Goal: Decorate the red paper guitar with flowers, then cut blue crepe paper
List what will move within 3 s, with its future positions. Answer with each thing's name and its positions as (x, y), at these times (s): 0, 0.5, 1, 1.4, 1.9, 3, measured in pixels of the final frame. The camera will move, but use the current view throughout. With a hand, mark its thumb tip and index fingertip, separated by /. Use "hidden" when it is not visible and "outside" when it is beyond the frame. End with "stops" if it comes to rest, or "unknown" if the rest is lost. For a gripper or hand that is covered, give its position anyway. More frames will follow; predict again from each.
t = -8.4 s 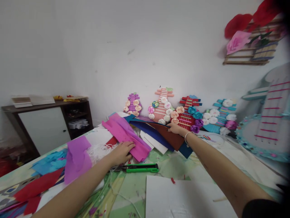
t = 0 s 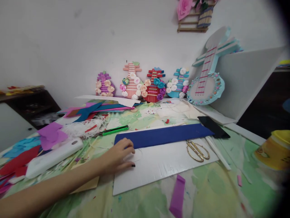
dark blue crepe paper: (163, 136) (163, 136) (162, 137) (168, 136) stops
gold scissors: (197, 150) (197, 150) (197, 150) hidden hidden (204, 162)
left hand: (133, 159)/(133, 155) (106, 162)/(111, 162) (121, 145)/(128, 138) (134, 145)/(138, 139) (141, 146)/(139, 141) (141, 140)/(142, 139)

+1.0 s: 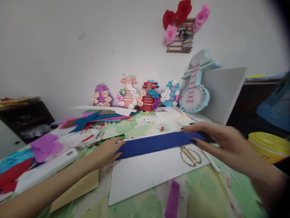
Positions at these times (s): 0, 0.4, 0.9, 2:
dark blue crepe paper: (156, 143) (162, 142) stops
gold scissors: (190, 155) hidden hidden (197, 166)
left hand: (118, 153)/(124, 146) (130, 153)/(134, 147) (137, 153)/(135, 149) (137, 148)/(138, 147)

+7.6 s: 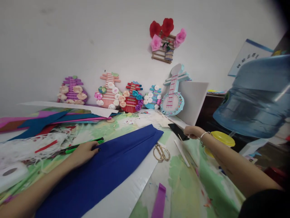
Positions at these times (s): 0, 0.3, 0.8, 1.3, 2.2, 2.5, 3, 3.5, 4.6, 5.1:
dark blue crepe paper: (106, 170) (110, 167) (107, 166) (115, 173) (113, 181) (112, 175) (112, 172) (116, 167) stops
green utility knife: (82, 146) (82, 146) (82, 146) (82, 146) (82, 146) (82, 146) (88, 143) (93, 141) (154, 149) (171, 135)
left hand: (98, 149)/(99, 150) (96, 150)/(96, 154) (93, 150)/(93, 154) (106, 157)/(96, 158) (113, 163)/(113, 166) (101, 147)/(101, 149) (99, 144)/(99, 139) (96, 144)/(97, 139) (162, 164)/(163, 160) outside/(134, 213)
right hand: (177, 124)/(178, 123) (162, 116)/(164, 116) (150, 151)/(146, 145) (160, 155)/(155, 147) (163, 160)/(148, 155) (161, 160)/(148, 155) (162, 158)/(149, 153) (165, 160)/(149, 154) (162, 151)/(154, 148) (171, 135)/(172, 138)

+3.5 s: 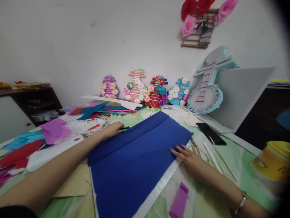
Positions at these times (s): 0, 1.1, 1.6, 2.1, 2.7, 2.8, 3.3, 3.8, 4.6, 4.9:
dark blue crepe paper: (138, 156) (138, 156) (138, 156) (138, 156) (138, 156) (138, 156) (138, 156) (139, 154) (141, 147) (137, 148)
green utility knife: (122, 128) (177, 146) (201, 135) (220, 137) (221, 139) (221, 139) (209, 143) (207, 145) (205, 149) (205, 149)
white foam board: (159, 189) (159, 189) (159, 189) (159, 189) (159, 189) (159, 189) (159, 189) (159, 189) (132, 203) (127, 207)
left hand: (124, 131)/(125, 127) (186, 163)/(188, 160) (144, 209)/(154, 199) outside/(139, 209) (130, 215)/(141, 208) (130, 213)/(141, 207) (118, 212)/(131, 198) (89, 153)/(92, 148) (110, 137)/(111, 132) (100, 158)/(105, 141)
right hand: (190, 161)/(170, 150) (188, 150)/(177, 145) (200, 135)/(201, 138) (219, 126)/(217, 137) (220, 129)/(219, 139) (218, 132)/(217, 138) (208, 145)/(205, 140) (192, 147)/(189, 140) (162, 203)/(145, 180) (153, 196)/(142, 177)

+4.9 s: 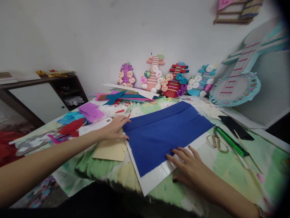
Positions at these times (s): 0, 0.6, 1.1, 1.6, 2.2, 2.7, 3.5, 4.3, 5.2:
dark blue crepe paper: (163, 132) (163, 127) (162, 129) (163, 126) (160, 124) stops
white foam board: (159, 174) (156, 157) (156, 159) (153, 157) stops
beige paper card: (110, 150) (110, 150) (110, 150) (110, 150) (113, 150) (102, 122) (141, 132) (147, 134) (143, 139)
left hand: (129, 137)/(131, 124) (126, 130)/(131, 126) (132, 121)/(132, 117) (136, 112)/(136, 109) (113, 153)/(116, 141) (99, 122)/(95, 122) (140, 135)/(142, 135) (138, 181)/(142, 153) (137, 172)/(138, 148)
right hand: (175, 172)/(166, 156) (173, 151)/(166, 144) (170, 156)/(161, 149) (170, 156)/(159, 146) (171, 155)/(161, 146) (170, 155)/(161, 146) (145, 128)/(145, 128) (148, 127)/(151, 131) (146, 131)/(151, 134)

